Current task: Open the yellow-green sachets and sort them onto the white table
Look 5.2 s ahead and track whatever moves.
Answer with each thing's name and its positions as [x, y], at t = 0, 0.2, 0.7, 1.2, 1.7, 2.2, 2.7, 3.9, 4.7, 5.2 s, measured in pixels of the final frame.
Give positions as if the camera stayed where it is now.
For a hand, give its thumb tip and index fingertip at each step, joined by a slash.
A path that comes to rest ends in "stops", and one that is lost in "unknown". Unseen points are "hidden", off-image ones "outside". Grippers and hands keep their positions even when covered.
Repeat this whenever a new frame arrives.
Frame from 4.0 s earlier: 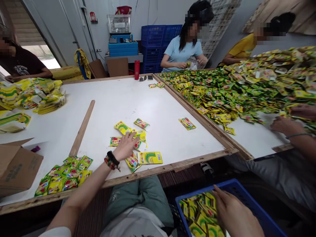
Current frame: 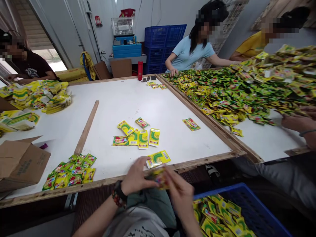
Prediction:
yellow-green packet: [120, 141] [121, 141] [138, 158] [155, 170] [153, 170] [202, 203] hidden hidden hidden hidden
yellow-green packet: [126, 128] [126, 128] [126, 128] [126, 128] [126, 128] [126, 128] [141, 158] [152, 167] hidden hidden
yellow-green packet: hidden hidden hidden hidden hidden hidden [126, 128] [126, 128] [126, 131] [151, 167]
left hand: [152, 174]/[146, 157] [122, 143]/[118, 143] [145, 160]/[135, 153] [158, 174]/[153, 164] [158, 175]/[154, 160] [136, 147]/[140, 136] [142, 162]/[141, 151] [155, 170]/[152, 163] [129, 135]/[131, 132] [156, 174]/[147, 155]
right hand: [172, 177]/[167, 167] [203, 183]/[205, 175] [143, 164]/[140, 150] [153, 166]/[150, 159] [153, 167]/[150, 157] [197, 187]/[192, 180] [147, 166]/[145, 152] [148, 168]/[145, 156] [170, 181]/[165, 170] [156, 160]/[152, 160]

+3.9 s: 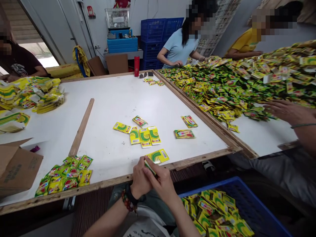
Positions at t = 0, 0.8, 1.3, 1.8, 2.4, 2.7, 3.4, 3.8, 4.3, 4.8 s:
yellow-green packet: [122, 128] [123, 131] [150, 170] [148, 170] [148, 171] [203, 208] hidden hidden hidden hidden
yellow-green packet: [134, 136] [134, 136] [134, 136] [134, 136] [134, 136] [134, 137] [139, 165] [143, 168] [148, 167] [146, 163]
left hand: [153, 169]/[150, 163] [125, 135]/[128, 131] [155, 174]/[144, 154] [155, 172]/[146, 158] [155, 175]/[151, 163] [137, 140]/[134, 133] [142, 156]/[137, 149] [148, 164]/[139, 152] [155, 171]/[149, 161] [155, 169]/[151, 161]
right hand: [146, 169]/[143, 156] [168, 181]/[163, 169] [154, 161]/[150, 161] [145, 171]/[142, 161] [148, 171]/[141, 161] [197, 190]/[193, 185] [132, 176]/[138, 151] [147, 175]/[144, 156] [152, 167]/[149, 155] [148, 167]/[144, 156]

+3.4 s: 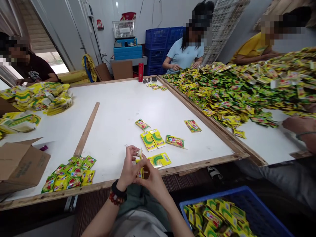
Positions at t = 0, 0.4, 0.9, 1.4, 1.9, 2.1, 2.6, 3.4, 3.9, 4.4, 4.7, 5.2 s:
yellow-green packet: [139, 163] [143, 167] [151, 171] [150, 167] hidden hidden hidden hidden hidden hidden hidden hidden
yellow-green packet: [159, 160] [159, 160] [159, 160] [159, 160] [159, 160] [159, 159] [155, 167] [154, 171] [153, 170] [151, 170] [150, 171] [154, 175]
left hand: [144, 158]/[138, 151] [150, 165]/[141, 154] [157, 173]/[150, 162] [156, 171]/[153, 163] [150, 165]/[150, 157] [153, 162]/[152, 152] [161, 173]/[153, 153] [159, 177]/[156, 164] [157, 177]/[154, 164] [156, 176]/[151, 164] [156, 176]/[153, 167] [160, 178]/[152, 167]
right hand: [134, 177]/[140, 152] [148, 176]/[145, 158] [154, 168]/[151, 157] [149, 169]/[145, 158] [195, 186]/[194, 180] [171, 175]/[167, 161] [153, 174]/[152, 160] [150, 172]/[148, 162] [151, 170]/[149, 160] [150, 172]/[145, 161] [153, 175]/[148, 163] [153, 174]/[152, 170]

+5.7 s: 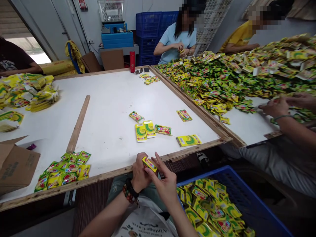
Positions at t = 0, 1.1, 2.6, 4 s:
yellow-green packet: [141, 133] [141, 151] [148, 164] [146, 162]
left hand: [153, 167]/[147, 158] [130, 149]/[132, 142] [150, 165]/[146, 156] [150, 165]/[146, 158]
right hand: [149, 168]/[151, 155] [146, 157]/[146, 143] [141, 165]/[139, 154] [143, 166]/[139, 155]

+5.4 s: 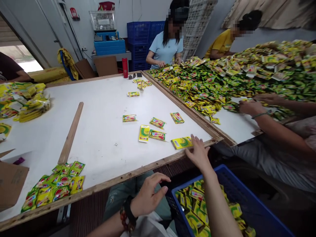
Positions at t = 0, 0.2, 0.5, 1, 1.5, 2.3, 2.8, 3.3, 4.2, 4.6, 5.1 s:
yellow-green packet: [157, 135] [157, 135] [157, 135] [157, 135] [157, 135] [157, 135] [157, 135] [157, 135] [147, 159] [147, 166] [145, 164]
yellow-green packet: [182, 142] [178, 145] [163, 146] [141, 159] [139, 160] [141, 164] [174, 178] [173, 177] hidden hidden hidden
left hand: [168, 186]/[172, 182] [161, 182]/[165, 179] [156, 171]/[156, 158] [147, 161]/[138, 150] [148, 161]/[135, 152] [151, 168]/[145, 158] [159, 177]/[153, 162] [178, 190]/[175, 162] [152, 165]/[142, 149] [152, 168]/[143, 157] [152, 168]/[143, 155]
right hand: [187, 149]/[190, 137] [184, 144]/[179, 136] [172, 143]/[169, 137] [149, 158]/[147, 153] [146, 155]/[146, 160] [144, 161]/[140, 154] [178, 174]/[175, 162] [176, 174]/[170, 165] [152, 153]/[144, 157] [148, 161]/[144, 154] [146, 159]/[142, 153]

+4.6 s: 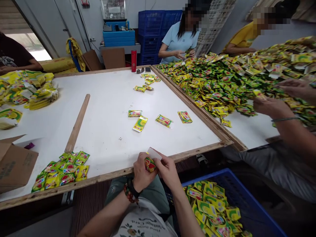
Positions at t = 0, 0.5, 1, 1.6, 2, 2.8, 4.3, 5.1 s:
yellow-green packet: [140, 124] [140, 124] [140, 124] [150, 144] [143, 155] [152, 165] [154, 167] hidden
yellow-green packet: hidden [170, 137] [170, 137] [170, 137] [170, 137] [170, 137] [170, 137] [158, 156]
left hand: [155, 164]/[148, 153] [155, 165]/[148, 151] [158, 167]/[155, 153] [148, 147]/[145, 142] [150, 157]/[136, 144] [156, 168]/[150, 158] [159, 174]/[153, 157] [159, 162]/[155, 144]
right hand: [153, 157]/[148, 150] [150, 156]/[147, 149] [160, 165]/[154, 154] [159, 158]/[159, 143] unknown

